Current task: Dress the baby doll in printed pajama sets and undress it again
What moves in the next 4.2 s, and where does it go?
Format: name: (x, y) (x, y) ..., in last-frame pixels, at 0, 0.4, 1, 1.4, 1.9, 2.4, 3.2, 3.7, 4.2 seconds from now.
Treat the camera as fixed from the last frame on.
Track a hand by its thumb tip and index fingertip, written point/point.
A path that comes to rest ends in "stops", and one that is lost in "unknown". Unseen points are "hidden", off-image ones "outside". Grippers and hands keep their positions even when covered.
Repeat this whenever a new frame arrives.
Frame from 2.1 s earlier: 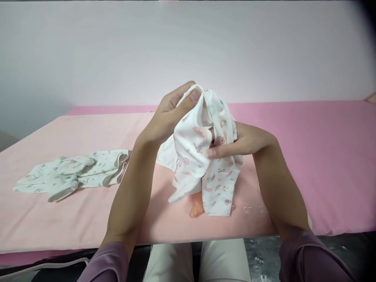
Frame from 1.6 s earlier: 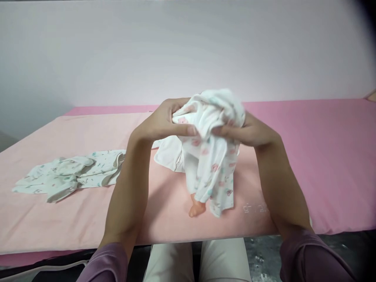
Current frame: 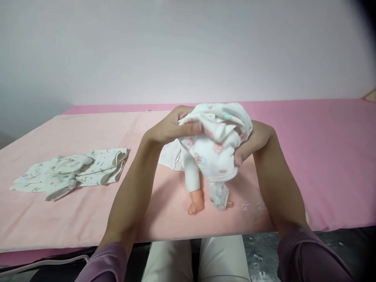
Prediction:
white pajama pants with pink print: (216, 145) (215, 120) (214, 172) (199, 210) (198, 213) (200, 194) (207, 191) (207, 187) (205, 188)
left hand: (204, 135)/(198, 125) (203, 136)/(202, 118) (214, 194)/(209, 181) (196, 216)/(197, 202) (186, 220)/(189, 220) (186, 196)/(189, 191) (213, 172)/(208, 166) (205, 162)/(202, 165) (200, 177)/(206, 172)
right hand: (239, 166)/(213, 149) (225, 93)/(205, 106) (223, 180)/(213, 167) (207, 205)/(207, 199) (211, 218)/(199, 196) (206, 196)/(205, 193) (211, 171)/(210, 170) (208, 176)/(210, 178) (205, 170)/(203, 173)

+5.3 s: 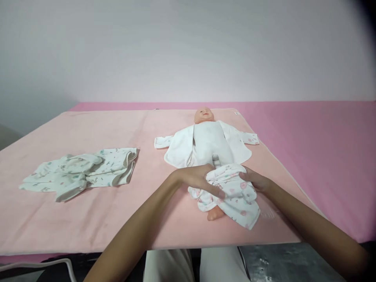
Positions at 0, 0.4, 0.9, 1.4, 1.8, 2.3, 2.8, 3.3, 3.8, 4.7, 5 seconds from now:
white pajama pants with pink print: (229, 193) (224, 189) (225, 193) (225, 195) (223, 188) (224, 185) (225, 192) (234, 206) (243, 207) (236, 195) (235, 189)
left hand: (224, 200)/(224, 191) (227, 174)/(232, 173) (224, 187)/(225, 180) (227, 176)/(229, 172) (223, 194)/(224, 184) (225, 196)/(220, 191) (231, 197)/(232, 182) (230, 200)/(239, 192) (240, 206)/(239, 198) (234, 200)/(241, 182) (236, 197)/(229, 176)
right hand: (237, 175)/(220, 175) (230, 168)/(218, 168) (235, 185)/(216, 176) (237, 205)/(216, 184) (234, 178)/(223, 181) (247, 190)/(232, 192) (231, 197)/(228, 187) (239, 217)/(241, 202) (251, 217)/(249, 212) (245, 202)/(242, 189) (249, 166)/(241, 176)

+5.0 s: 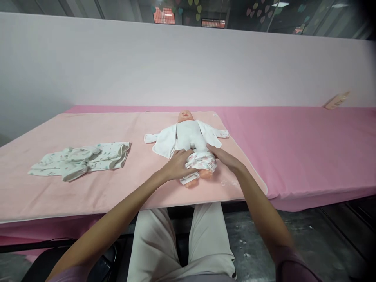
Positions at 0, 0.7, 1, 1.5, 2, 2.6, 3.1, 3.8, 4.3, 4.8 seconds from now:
white pajama pants with pink print: (199, 164) (193, 166) (193, 167) (194, 168) (189, 161) (189, 161) (187, 158) stops
left hand: (199, 169)/(197, 158) (192, 148)/(193, 156) (193, 153)/(193, 158) (185, 157)/(175, 163) (176, 143)/(186, 155) (175, 144)/(170, 153) (184, 139)/(177, 142) (177, 134)/(177, 137) (188, 130)/(182, 133) (179, 129)/(180, 136)
right hand: (206, 147)/(204, 156) (192, 145)/(203, 157) (193, 155)/(202, 157) (201, 157)/(211, 159) (201, 144)/(199, 150) (199, 136)/(204, 145) (185, 135)/(190, 139) (197, 135)/(203, 140) (193, 133)/(201, 137) unknown

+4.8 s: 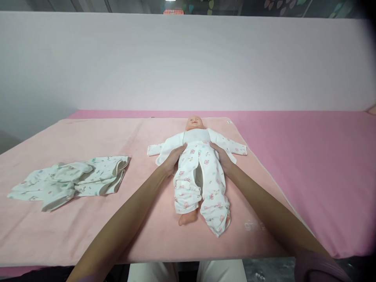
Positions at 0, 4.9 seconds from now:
white pajama pants with pink print: (200, 182) (199, 168)
left hand: (189, 144)/(190, 151) (185, 142)/(182, 145)

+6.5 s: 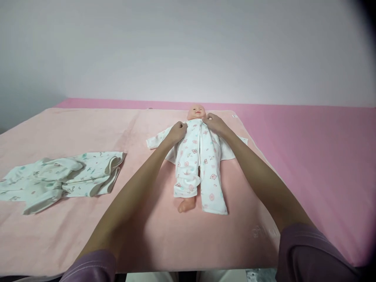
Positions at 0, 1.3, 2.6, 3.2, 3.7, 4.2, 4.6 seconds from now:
white pajama pants with pink print: (199, 161) (200, 175) (204, 175) (200, 167) stops
left hand: (187, 125)/(183, 129) (173, 227)/(169, 230) (199, 231)/(198, 225) (181, 167)/(186, 159) (178, 166)/(177, 170) unknown
right hand: (203, 119)/(208, 123) (200, 225)/(201, 220) (241, 229)/(241, 226) (220, 164)/(217, 168) (224, 164)/(226, 168) (213, 170)/(213, 169) (214, 172)/(215, 173)

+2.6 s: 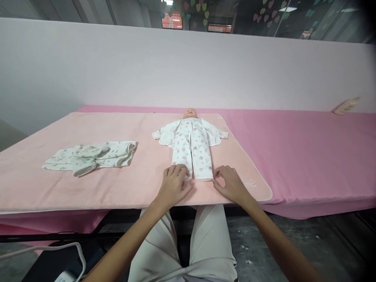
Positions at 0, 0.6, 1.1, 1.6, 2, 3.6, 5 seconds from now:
left hand: (189, 179)/(189, 176) (178, 150)/(181, 146) (176, 149)/(175, 152) unknown
right hand: (215, 179)/(215, 177) (206, 148)/(204, 151) (209, 148)/(210, 150) (201, 151)/(201, 151) (201, 153)/(202, 153) (198, 143)/(200, 150) (198, 144)/(198, 148)

